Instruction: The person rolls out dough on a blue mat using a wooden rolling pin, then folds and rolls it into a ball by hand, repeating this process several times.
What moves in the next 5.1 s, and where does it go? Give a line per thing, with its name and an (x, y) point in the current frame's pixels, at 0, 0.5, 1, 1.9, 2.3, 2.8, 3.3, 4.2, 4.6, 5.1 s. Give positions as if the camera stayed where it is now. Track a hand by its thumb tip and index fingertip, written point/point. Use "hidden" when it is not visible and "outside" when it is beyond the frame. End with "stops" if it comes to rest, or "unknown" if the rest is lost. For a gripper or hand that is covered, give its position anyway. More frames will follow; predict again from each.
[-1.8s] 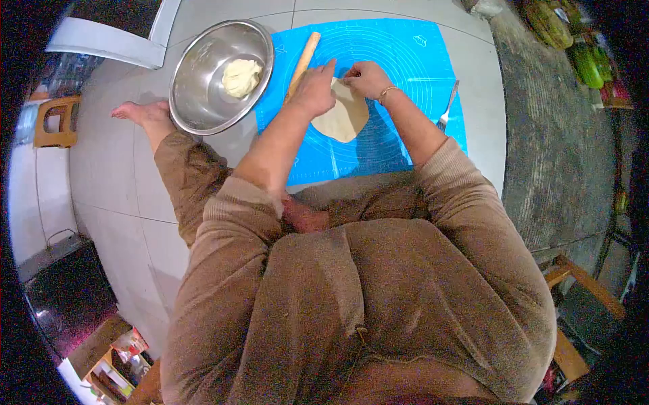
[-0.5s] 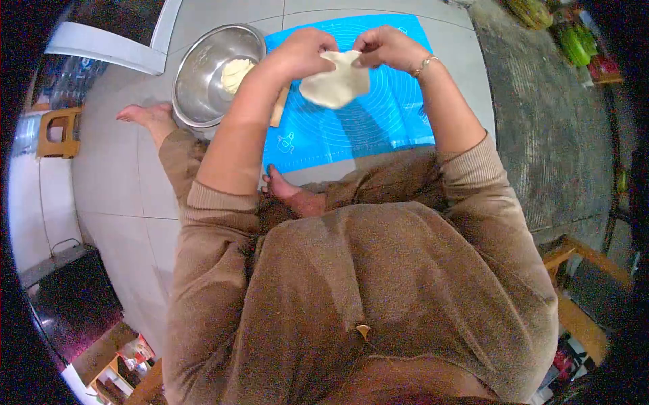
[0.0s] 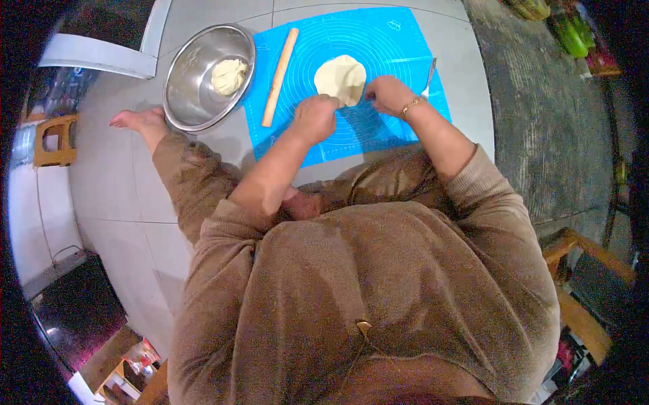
wooden rolling pin: (279, 77) (279, 77) (279, 77) (279, 77) (279, 77) (279, 77) (279, 77) (368, 83) (350, 93) (347, 92)
left hand: (330, 111)/(333, 106) (341, 98)/(334, 77) (350, 109)/(351, 95) (363, 103)/(355, 92) (353, 96)/(348, 71) (347, 112)/(336, 82) (339, 125)/(328, 99) (328, 121)/(313, 99) (324, 90)/(306, 67) (325, 87)/(306, 67)
right hand: (372, 100)/(369, 97) (355, 77)/(361, 68) (360, 78)/(371, 81) (365, 86)/(373, 79) (342, 80)/(353, 61) (346, 91)/(371, 66) (328, 75)/(333, 68) (366, 87)/(361, 79) (340, 99)/(342, 91) (367, 76)/(385, 63)

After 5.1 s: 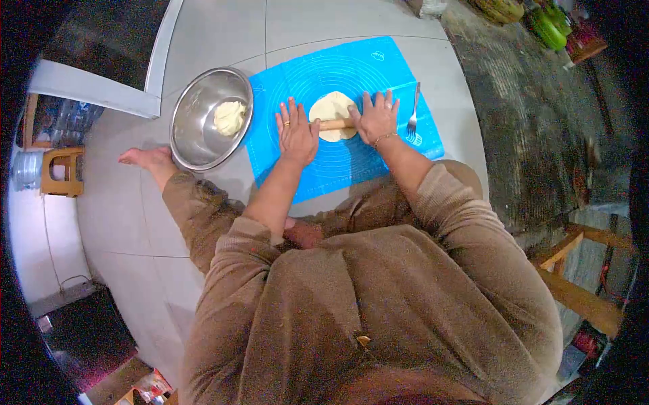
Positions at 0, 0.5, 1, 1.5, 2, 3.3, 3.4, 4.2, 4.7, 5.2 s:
wooden rolling pin: (337, 125) (334, 117) (335, 106) (333, 102) (331, 106) (343, 117) (343, 117) (351, 112) (359, 111) (361, 112)
left hand: (317, 122)/(298, 105) (314, 106)/(293, 90) unknown
right hand: (353, 107)/(369, 93) (345, 98)/(362, 76) (343, 79)/(363, 59) (341, 70)/(364, 51) (339, 89)/(353, 65) (346, 129)/(354, 114) (347, 128)/(357, 114) (350, 111)/(355, 100) (357, 111)/(362, 102) (359, 113)/(364, 98)

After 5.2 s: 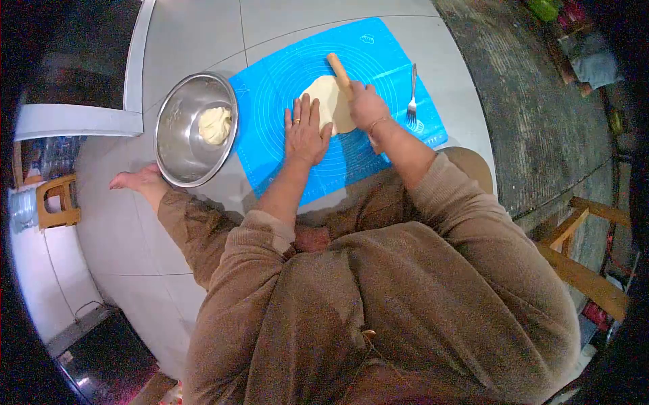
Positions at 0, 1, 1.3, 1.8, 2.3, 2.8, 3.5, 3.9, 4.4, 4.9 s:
flattened piece of pale dough: (328, 105) (328, 105) (329, 105) (332, 107) (331, 107) (329, 109) (338, 114) (341, 114) (340, 115) (333, 113)
wooden rolling pin: (355, 102) (356, 110) (359, 109) (385, 75) (383, 73) (383, 72) (381, 73) (377, 75) (378, 77) (335, 144)
right hand: (354, 103)/(357, 86) (355, 110)/(367, 98) (353, 111)/(364, 98) (378, 79)/(378, 72) (377, 76)/(373, 74) (377, 74)/(373, 70) (375, 75)/(373, 72) (370, 76)/(369, 72) (375, 82)/(377, 78) (316, 148)/(317, 141)

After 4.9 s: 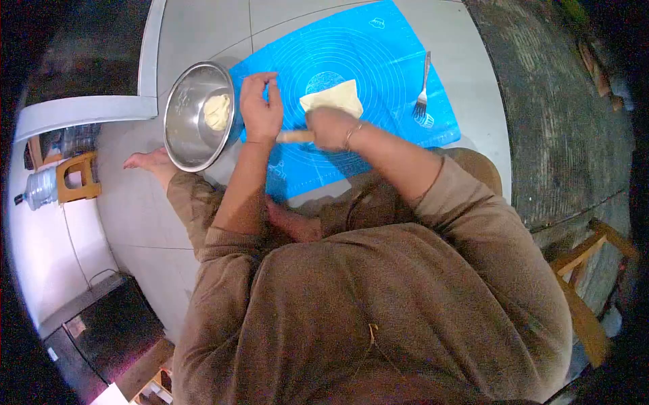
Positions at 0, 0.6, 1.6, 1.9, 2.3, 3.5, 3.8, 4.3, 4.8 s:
flattened piece of pale dough: (333, 102) (326, 109) (334, 110) (334, 109) (337, 107) (329, 100) (328, 103) (297, 97) (305, 97)
wooden rolling pin: (331, 136) (330, 181) stops
left hand: (273, 82)/(274, 76) (313, 109)/(315, 93) (327, 105)/(324, 98) (326, 107)/(324, 97) (324, 94)/(323, 90) (326, 86)/(315, 81) (320, 96)/(309, 92) (290, 74)/(280, 73) (272, 80)/(276, 84)
right hand: (312, 139)/(316, 131) (342, 103)/(338, 92) (333, 100)/(342, 93) (335, 98)/(343, 91) (332, 89)/(339, 81) (343, 97)/(343, 87) (342, 105)/(345, 99) (329, 95)/(323, 95) (324, 70)/(318, 68)

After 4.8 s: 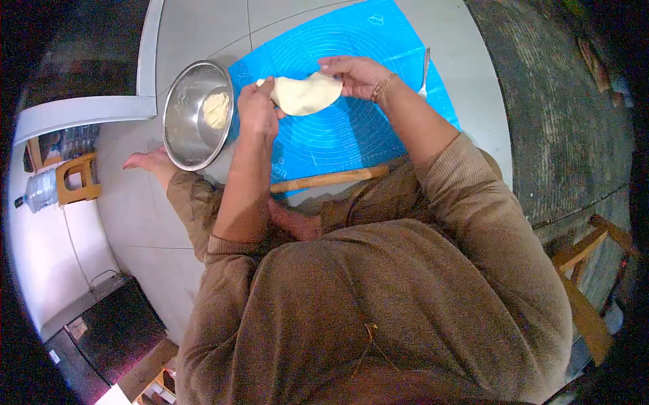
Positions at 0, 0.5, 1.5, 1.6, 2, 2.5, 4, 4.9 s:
flattened piece of pale dough: (304, 94) (330, 93) (328, 90) (327, 92) (323, 105) (315, 93) (313, 97) (307, 114)
left hand: (271, 77)/(275, 82) (313, 108)/(299, 108) (304, 96)/(305, 81) (303, 97)/(317, 80) (307, 94)/(309, 81) (312, 110)/(296, 86) (293, 87)/(289, 72) (305, 119)/(300, 110)
right hand: (323, 67)/(317, 64) (347, 78)/(350, 64) (326, 59)/(315, 62) (323, 59)/(311, 63) (324, 77)/(316, 73) (320, 89)/(317, 66) (331, 86)/(327, 73) (312, 111)/(315, 106)

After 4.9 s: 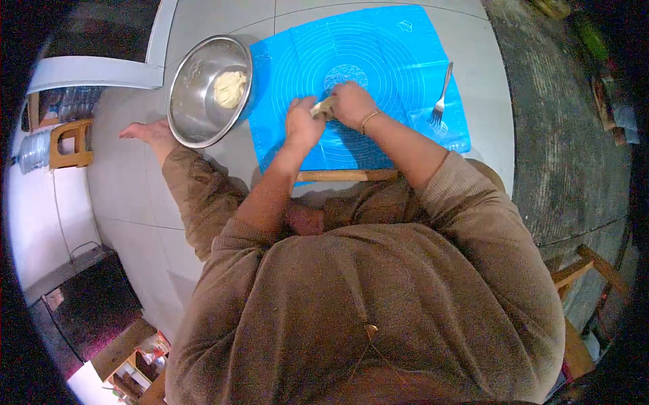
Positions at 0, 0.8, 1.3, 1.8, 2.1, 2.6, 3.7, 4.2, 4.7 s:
left hand: (320, 112)/(317, 102) (304, 81)/(327, 74) (300, 88)/(327, 82) (280, 80)/(317, 75) (311, 80)/(337, 73) (293, 89)/(321, 60) (303, 79)/(330, 74) (298, 68)/(330, 59) (287, 78)/(325, 72)
right hand: (329, 105)/(333, 100) (293, 117)/(296, 87) (284, 124)/(283, 97) (294, 95)/(296, 89) (304, 84)/(316, 81) (284, 126)/(276, 96) (302, 83)/(307, 81) (291, 89)/(293, 65) (295, 105)/(290, 92)

